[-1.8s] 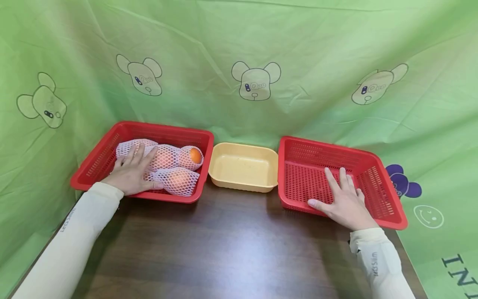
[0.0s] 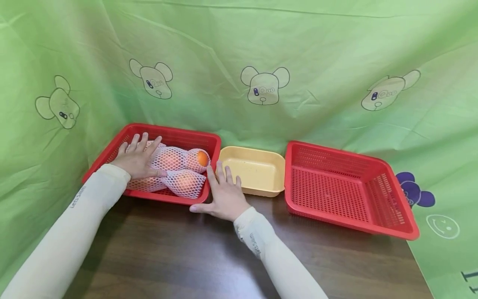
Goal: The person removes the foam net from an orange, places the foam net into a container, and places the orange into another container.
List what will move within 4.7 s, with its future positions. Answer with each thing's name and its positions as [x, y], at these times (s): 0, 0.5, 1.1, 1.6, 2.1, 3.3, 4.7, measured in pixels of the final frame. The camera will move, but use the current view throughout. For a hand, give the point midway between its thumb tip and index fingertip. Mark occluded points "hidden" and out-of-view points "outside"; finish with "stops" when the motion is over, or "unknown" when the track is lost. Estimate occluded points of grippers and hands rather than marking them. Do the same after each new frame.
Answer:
orange: [172, 159] [172, 159] [172, 159] [174, 157] [168, 149] [180, 166] [241, 240]
white foam net: [172, 158] [172, 158] [172, 158] [176, 157] [171, 150] [183, 166] [244, 242]
left hand: [166, 156] [169, 152] [175, 162] [175, 160] [170, 150] [185, 168] [245, 244]
right hand: [203, 186] [199, 182] [199, 183] [199, 183] [200, 183] [199, 194] [244, 250]

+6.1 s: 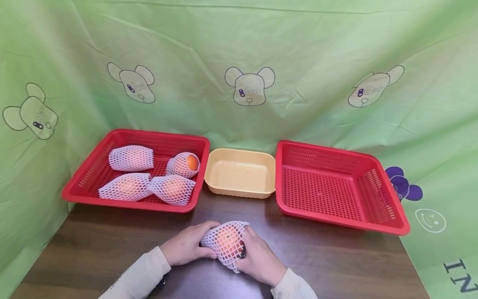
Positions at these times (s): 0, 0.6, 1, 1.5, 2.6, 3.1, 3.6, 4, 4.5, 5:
orange: [229, 243] [245, 241] [250, 243] [250, 244] [258, 243] [277, 260] [301, 259] [326, 206] [308, 164] [293, 166]
white foam net: [226, 243] [231, 233] [224, 199] [228, 164] [228, 172] stops
left hand: [225, 242] [220, 226] [224, 180] [233, 145] [266, 159] [297, 185] [300, 191] stops
right hand: [242, 249] [249, 245] [254, 246] [253, 246] [261, 244] [280, 262] [304, 260] [328, 205] [313, 163] [299, 167]

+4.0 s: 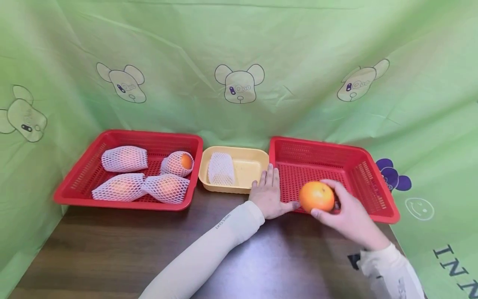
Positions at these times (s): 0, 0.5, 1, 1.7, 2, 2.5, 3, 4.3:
orange: [317, 198] [299, 159] [285, 162] stops
right hand: [320, 198] [305, 158] [293, 162] [291, 162] [291, 160] [303, 151] [322, 159] [291, 206]

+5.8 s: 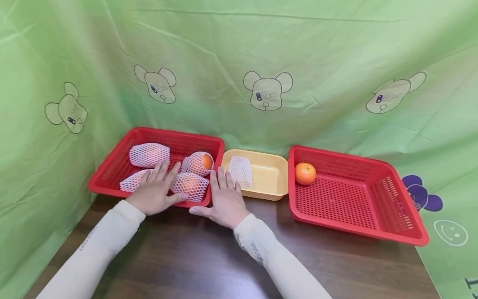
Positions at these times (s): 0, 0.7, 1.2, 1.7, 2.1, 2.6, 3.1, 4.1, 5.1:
orange: [202, 163] [202, 163] [206, 162] [207, 162] [206, 161] [205, 161] [203, 161] [181, 146] [179, 176]
white foam net: [196, 164] [196, 164] [203, 162] [205, 162] [207, 161] [206, 162] [205, 161] [184, 147] [181, 177]
left hand: [186, 180] [200, 158] [208, 163] [211, 162] [213, 161] [209, 162] [208, 163] [186, 147] [183, 176]

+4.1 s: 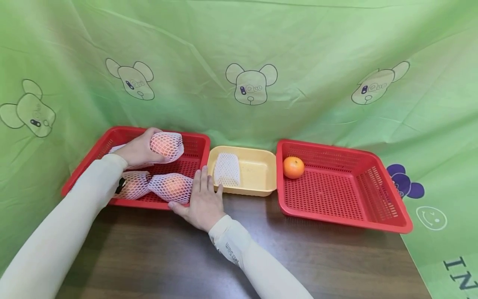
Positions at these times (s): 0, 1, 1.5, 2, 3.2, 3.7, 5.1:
orange: [163, 145] [161, 179] [196, 206] [231, 235] [231, 235] [247, 232] [260, 244]
white foam net: [167, 146] [164, 179] [199, 207] [234, 237] [224, 235] [228, 229] [257, 172]
left hand: [168, 146] [166, 178] [203, 209] [237, 238] [222, 238] [216, 226] [267, 155]

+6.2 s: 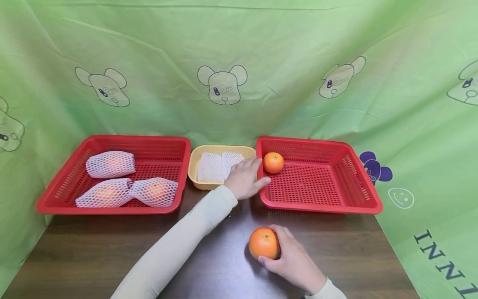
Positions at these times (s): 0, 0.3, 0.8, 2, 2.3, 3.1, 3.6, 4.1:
orange: [264, 245] [283, 243] [301, 183] [293, 163] stops
left hand: [270, 169] [278, 185] unknown
right hand: [269, 245] [287, 243] [307, 182] [302, 163] [302, 162] [302, 155] [277, 188] [236, 198]

